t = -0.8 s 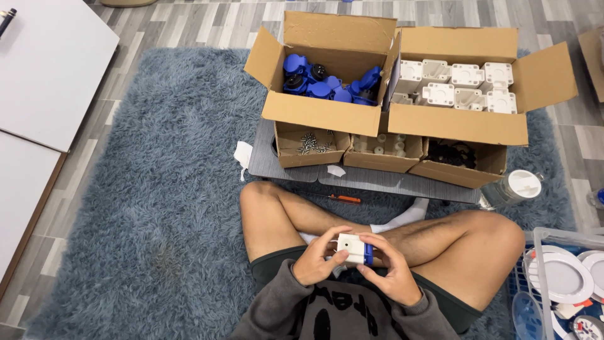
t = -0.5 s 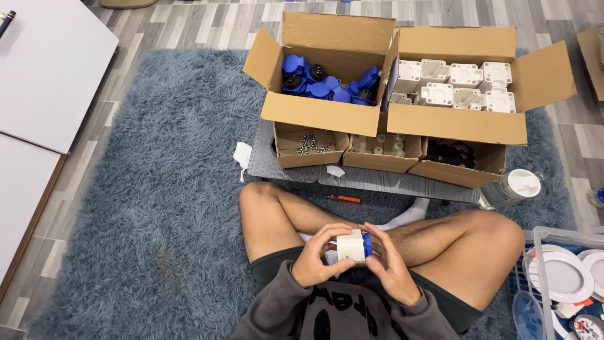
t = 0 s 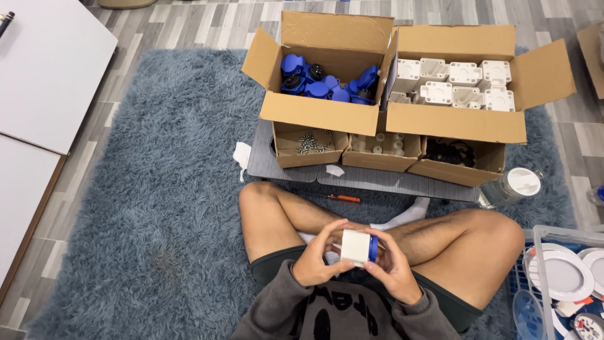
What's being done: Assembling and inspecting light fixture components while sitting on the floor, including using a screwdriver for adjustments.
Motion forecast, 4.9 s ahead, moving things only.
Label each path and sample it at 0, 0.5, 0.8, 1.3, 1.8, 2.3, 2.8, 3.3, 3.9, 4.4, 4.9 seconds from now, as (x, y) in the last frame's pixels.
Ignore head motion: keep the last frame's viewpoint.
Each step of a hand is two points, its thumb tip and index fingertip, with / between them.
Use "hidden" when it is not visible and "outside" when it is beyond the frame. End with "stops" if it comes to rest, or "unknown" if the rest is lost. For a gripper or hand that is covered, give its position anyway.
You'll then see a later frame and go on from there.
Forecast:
left hand: (350, 266)/(345, 221) (351, 266)/(350, 231) (353, 271)/(353, 239) (346, 255)/(348, 228) (350, 268)/(352, 242) (350, 259)/(350, 232) (355, 269)/(355, 235) (351, 263)/(350, 227) (343, 247)/(348, 225) (356, 268)/(355, 233) (348, 256)/(352, 228)
right hand: (365, 265)/(366, 231) (361, 272)/(367, 226) (368, 255)/(364, 229) (359, 272)/(358, 241) (369, 251)/(364, 227) (361, 271)/(361, 236) (367, 254)/(363, 231) (362, 265)/(364, 226) (360, 263)/(359, 234) (374, 244)/(365, 228) (362, 269)/(360, 244)

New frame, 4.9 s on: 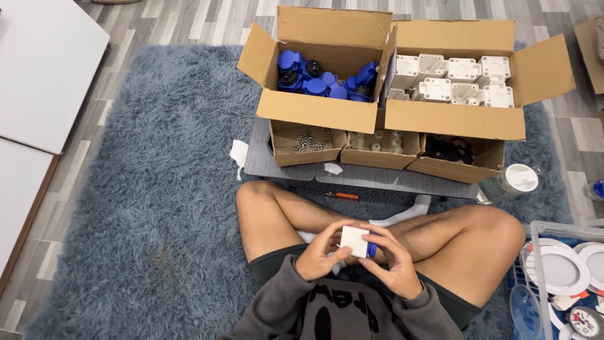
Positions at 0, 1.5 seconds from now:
white socket housing with blue cap: (357, 243) outside
left hand: (348, 251)/(352, 223) (335, 231)/(340, 218)
right hand: (362, 263)/(361, 239) outside

